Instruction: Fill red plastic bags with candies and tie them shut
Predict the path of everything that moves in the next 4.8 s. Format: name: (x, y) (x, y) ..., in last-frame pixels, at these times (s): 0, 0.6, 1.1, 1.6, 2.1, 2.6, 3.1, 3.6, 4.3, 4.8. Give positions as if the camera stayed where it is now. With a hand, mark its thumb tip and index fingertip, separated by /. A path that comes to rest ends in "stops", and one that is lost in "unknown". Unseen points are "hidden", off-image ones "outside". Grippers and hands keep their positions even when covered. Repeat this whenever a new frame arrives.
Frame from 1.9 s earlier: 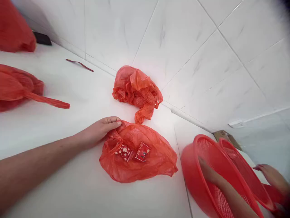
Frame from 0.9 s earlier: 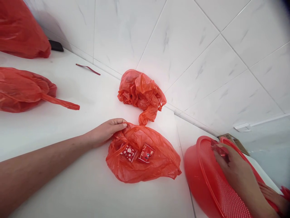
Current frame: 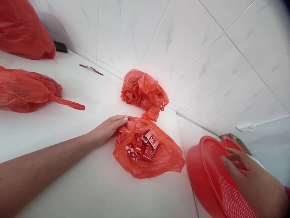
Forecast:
red plastic bag: (147, 148) (146, 149) (146, 149) (142, 150) (145, 149) (147, 150) (148, 152) (154, 151) (178, 137) (185, 132)
red plastic colander: (217, 180) (217, 180) (217, 180) (217, 180) (243, 188) (241, 188) (245, 177) stops
handful of wrapped candies: hidden hidden (230, 156) (147, 147) (147, 147) (147, 147) (147, 147) (149, 148) hidden hidden
left hand: (130, 119)/(134, 124) (130, 120)/(135, 122) (130, 121)/(133, 125) (130, 121)/(134, 123) (131, 121)/(134, 125) (130, 121)/(135, 124) (132, 119)/(132, 115) (126, 132)/(134, 126) (218, 74)/(227, 52) (215, 86)/(224, 74)

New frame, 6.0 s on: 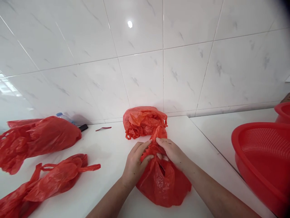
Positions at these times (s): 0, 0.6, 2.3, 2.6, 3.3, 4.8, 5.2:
red plastic bag: (163, 179) (163, 180) hidden (159, 163) (164, 170) (160, 184) (63, 182)
left hand: (150, 154)/(153, 143) (147, 154)/(150, 155) unknown
right hand: (156, 138)/(151, 149) (154, 156)/(153, 153) unknown

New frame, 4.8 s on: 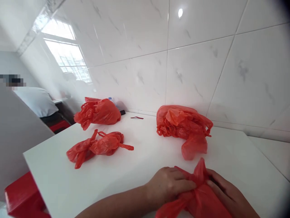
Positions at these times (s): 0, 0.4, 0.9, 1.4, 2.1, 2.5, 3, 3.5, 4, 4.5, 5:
red plastic bag: (199, 197) (121, 149) (101, 143) (107, 138) stops
red plastic bag: (194, 147) (194, 147) (194, 147) (195, 145) (209, 149) (193, 184) (235, 191) (224, 177) (212, 155) (216, 163) (201, 166)
right hand: (205, 181)/(196, 172) (201, 184)/(197, 176) (200, 180)/(196, 173) (194, 160)/(191, 155) (221, 154)/(212, 154) (219, 203)/(214, 204) (288, 180)/(279, 188) outside/(280, 178) (237, 179)/(245, 168) (260, 189)/(252, 178) (243, 187)/(250, 198)

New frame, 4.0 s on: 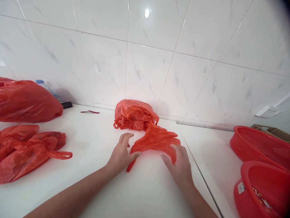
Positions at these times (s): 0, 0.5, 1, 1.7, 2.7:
red plastic bag: (155, 141) (157, 146) (147, 151) (153, 150) (148, 159)
left hand: (139, 151)/(135, 138) (135, 145)/(133, 150) (125, 133)/(127, 138) (129, 137)/(135, 141) (154, 186)/(163, 185)
right hand: (166, 154)/(171, 145) (176, 156)/(174, 150) (168, 158)/(171, 164) (188, 148)/(189, 146) unknown

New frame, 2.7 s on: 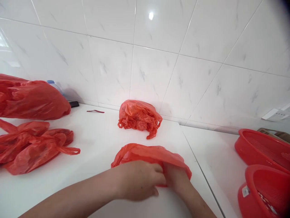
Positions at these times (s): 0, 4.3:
red plastic bag: (152, 157) (156, 163)
left hand: (158, 183)/(167, 183) (134, 150)/(134, 147)

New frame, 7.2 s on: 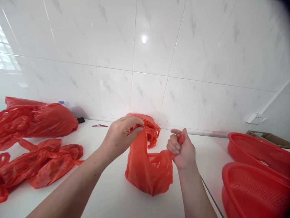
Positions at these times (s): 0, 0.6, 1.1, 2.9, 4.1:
red plastic bag: (149, 167) (151, 174) (149, 170) (145, 169) (136, 172)
left hand: (140, 127)/(142, 128) (151, 151)/(154, 153) (146, 143)/(144, 148) (142, 184)/(133, 150) (132, 168)/(136, 162)
right hand: (182, 128)/(172, 131) (155, 136)/(151, 148) (152, 147)/(147, 137) (153, 177)/(147, 162) (149, 173)/(148, 172)

